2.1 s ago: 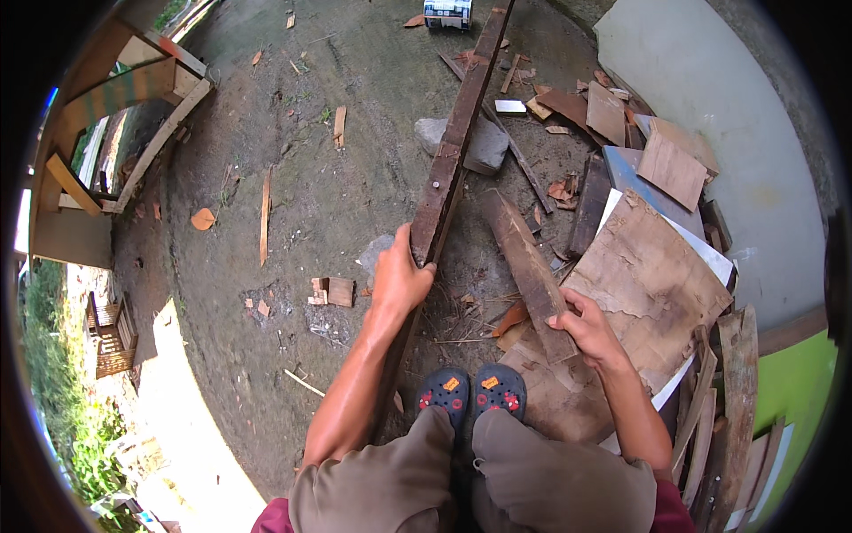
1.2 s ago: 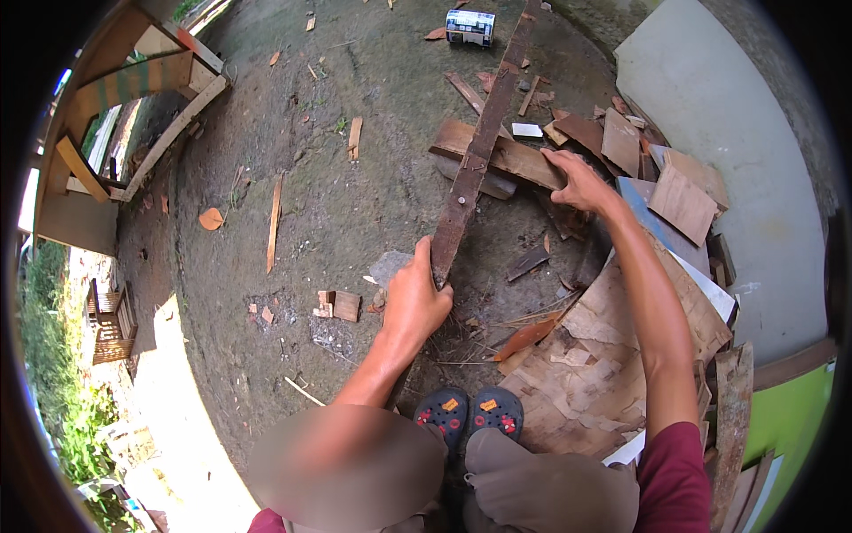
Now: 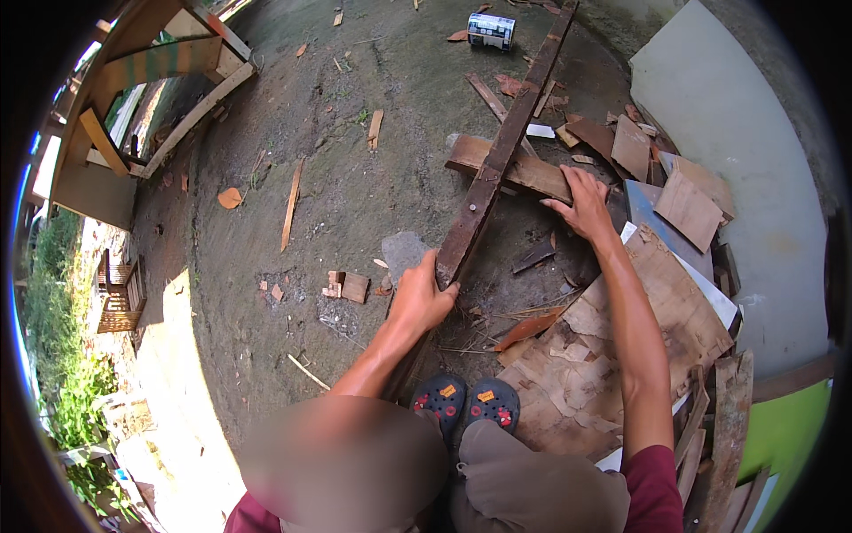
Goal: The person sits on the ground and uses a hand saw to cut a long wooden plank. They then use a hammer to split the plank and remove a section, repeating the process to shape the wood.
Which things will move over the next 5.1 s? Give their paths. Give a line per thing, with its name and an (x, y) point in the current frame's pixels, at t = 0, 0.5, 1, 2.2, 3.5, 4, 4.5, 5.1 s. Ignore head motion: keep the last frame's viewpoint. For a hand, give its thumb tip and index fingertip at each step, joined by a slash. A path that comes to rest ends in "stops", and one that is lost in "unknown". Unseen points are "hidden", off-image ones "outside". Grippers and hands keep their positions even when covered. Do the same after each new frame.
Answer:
long wooden plank with dark piece nailed on: (459, 240) (454, 240) (391, 419) (391, 419) (391, 419) (391, 419) (355, 412) (370, 403)
small grey stone block: (402, 253) (402, 253) (391, 246) (191, 492) outside outside outside outside
left hand: (455, 284)/(436, 252) (451, 274)/(428, 242) (429, 254)/(413, 239) outside/(176, 416) outside outside (328, 521)/(308, 505) (327, 517)/(312, 509)
right hand: (547, 201)/(564, 164) (537, 193)/(554, 157) (498, 212)/(505, 211) (268, 487)/(310, 417) outside outside (472, 515)/(490, 508) (430, 532)/(442, 532)

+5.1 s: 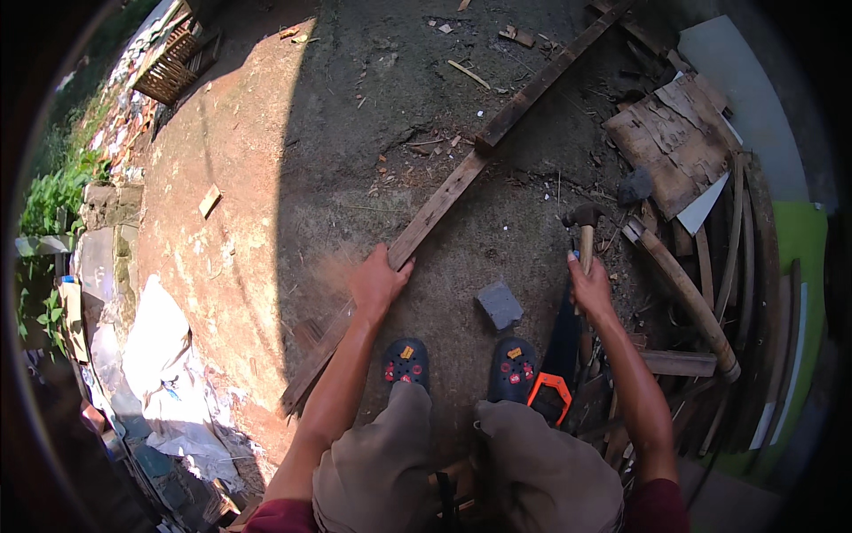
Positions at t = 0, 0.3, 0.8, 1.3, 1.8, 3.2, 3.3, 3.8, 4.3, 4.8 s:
long wooden plank with dark piece nailed on: (483, 148) (484, 149) (482, 151) (484, 150) (495, 150) (497, 150) (498, 151) (504, 148) (483, 149) (485, 150)
claw hammer with wooden handle: (586, 243) (685, 6) (515, 170) hidden (613, 15) (529, 177) (567, 116) (507, 194) outside (517, 194)
left hand: (410, 259)/(384, 253) (409, 263)/(384, 257) (418, 260)/(380, 233) (410, 266)/(381, 248) (421, 260)/(383, 233) (417, 268)/(389, 244) (417, 264)/(391, 243) (422, 261)/(387, 226) (406, 266)/(379, 239) (410, 268)/(383, 235)
right hand: (572, 251)/(573, 266) (679, 29)/(632, 37) (517, 196)/(527, 205) unknown

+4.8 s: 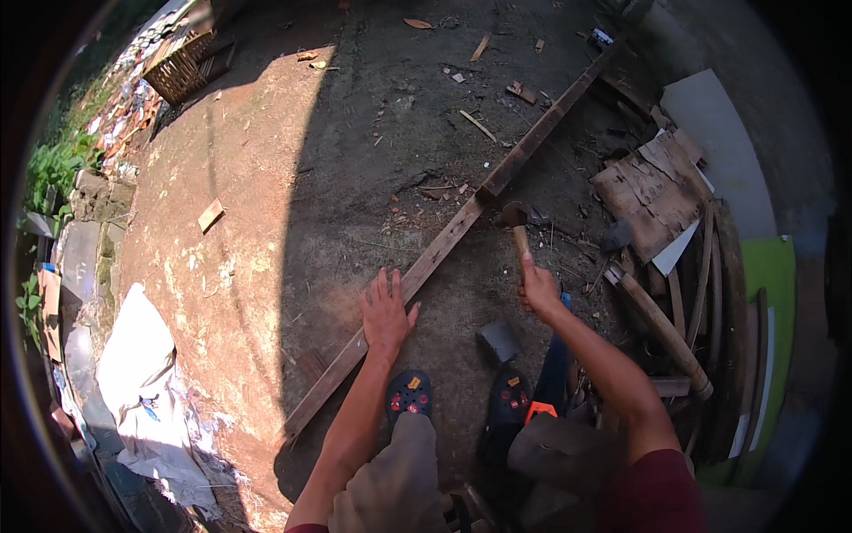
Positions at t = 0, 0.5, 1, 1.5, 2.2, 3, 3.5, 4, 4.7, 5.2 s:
long wooden plank with dark piece nailed on: (483, 196) (473, 192) (477, 179) (469, 183) (471, 185) (468, 186) (472, 192) (469, 192) (471, 191) (489, 193)
claw hammer with wooden handle: (520, 240) (543, 305) (535, 309) (533, 308) (536, 310) (537, 311) (537, 311) (538, 311) (739, 111) (515, 212)
left hand: (417, 303)/(394, 270) (403, 298)/(373, 281) (395, 296)/(372, 277) (391, 295)/(374, 280) (393, 295)/(377, 280) (391, 297)/(367, 280) (406, 296)/(381, 285) (398, 282)/(383, 292) (399, 277)/(381, 293) (423, 289)/(387, 262)
right hand: (524, 253)/(519, 277) (551, 318)/(554, 344) (539, 324)/(544, 348) (540, 324)/(543, 345) (541, 325)/(542, 341) (542, 326)/(543, 341) (543, 327)/(544, 343) (542, 328)/(543, 342) (742, 148)/(675, 149) (506, 234)/(508, 256)

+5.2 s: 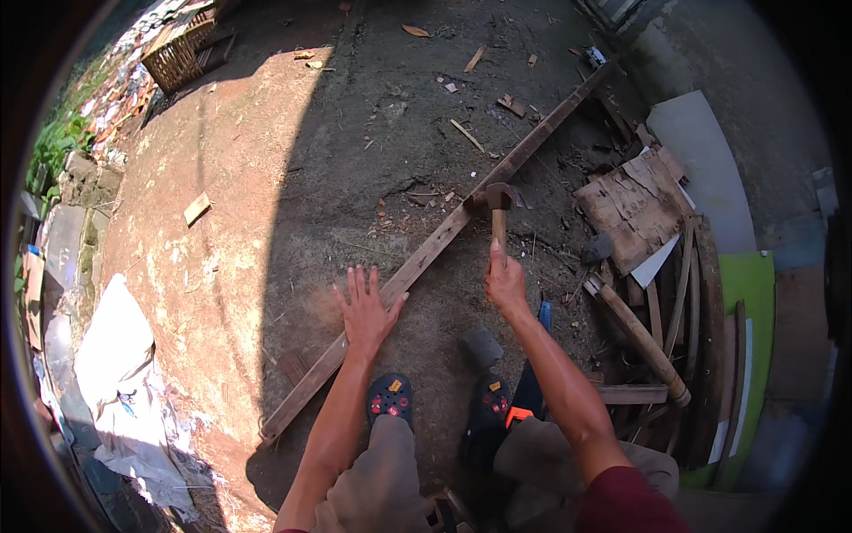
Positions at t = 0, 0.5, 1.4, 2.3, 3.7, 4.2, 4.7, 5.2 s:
long wooden plank with dark piece nailed on: (474, 204) (458, 208) (453, 209) (469, 193) (495, 219) (479, 221) (484, 217) (476, 198)
claw hammer with wooden handle: (499, 224) (723, 135) hidden (639, 238) (536, 339) (533, 336) (532, 338) (526, 342)
left hand: (405, 295)/(371, 267) (366, 282)/(347, 267) (370, 330)/(332, 312) (368, 323)/(344, 311) (400, 368)/(373, 348) (401, 365)/(374, 342) (400, 365)/(376, 344) (373, 347)/(340, 326)
right hand: (489, 245)/(490, 266) (699, 130)/(634, 98) (746, 108)/(660, 46) (643, 274)/(626, 299) (537, 352)/(538, 374) (534, 353)/(537, 371) (533, 355)/(535, 373) (527, 361)/(531, 375)

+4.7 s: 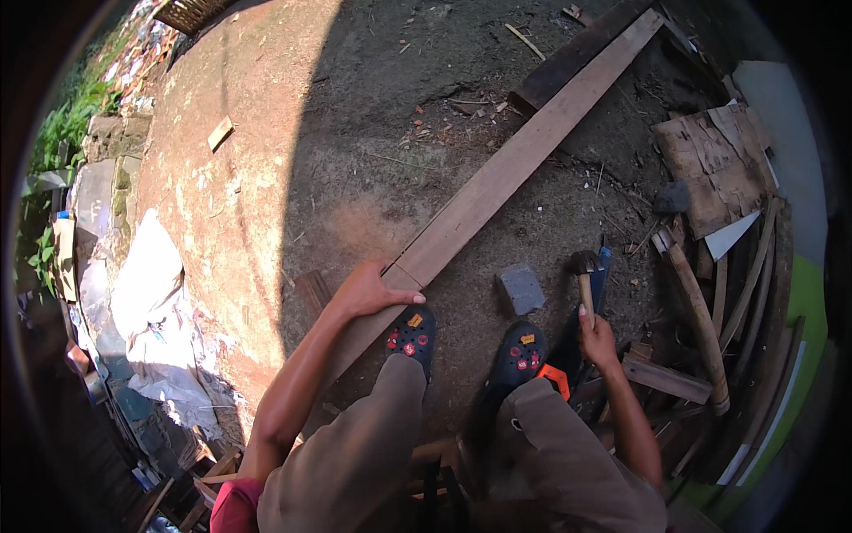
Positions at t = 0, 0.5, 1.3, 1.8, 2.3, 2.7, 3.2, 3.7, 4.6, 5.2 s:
long wooden plank with dark piece nailed on: (539, 129) (522, 108) (518, 104) (524, 121) (524, 118) (519, 116) (520, 126) (564, 82) stops
claw hammer with wooden handle: (586, 288) (579, 290) (565, 295) (562, 296) (577, 270) (570, 266) (572, 273) (572, 273) hidden hidden
left hand: (422, 299)/(402, 271) (396, 275)/(363, 248) (374, 277)/(357, 251) (388, 284)/(374, 252) (390, 280)/(375, 252) (394, 277)/(374, 253) (391, 285)/(374, 263) (386, 286)/(371, 252) unknown
right hand: (583, 308)/(581, 329) (575, 313)/(577, 329) (564, 318)/(575, 328) (561, 321)/(575, 328) (572, 299)/(582, 303) (556, 298)/(575, 277) (514, 286)/(544, 255) (566, 229)/(576, 245) (823, 296)/(818, 315) unknown

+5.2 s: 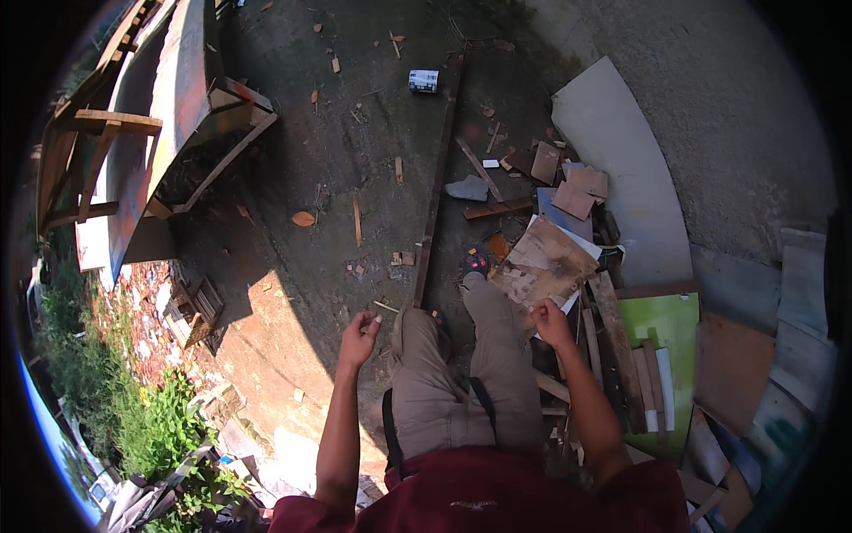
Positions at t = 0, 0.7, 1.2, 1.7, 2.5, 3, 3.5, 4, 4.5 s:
long wooden plank with dark piece nailed on: (429, 240) (426, 221) (406, 199) (410, 202) (425, 209) (423, 210) (426, 200) (445, 209) (468, 224)
short thick wooden block: (499, 208) (496, 217) (488, 203) (459, 189) (465, 194) (460, 189) stops
left hand: (379, 319)/(372, 313) (439, 220)/(419, 208) (426, 223)/(421, 220) (429, 224)/(423, 221) (433, 238)/(426, 235) (434, 234)/(428, 231) (435, 218)/(427, 215) (448, 222)/(440, 219) (458, 231)/(449, 225)
right hand: (532, 311)/(537, 310) (509, 221)/(506, 203) (500, 210)/(502, 195) (476, 190)/(479, 175) (482, 190)/(486, 186) (480, 201)/(483, 185) (476, 192)/(479, 177) (478, 196)/(480, 180) (480, 199)/(483, 182)

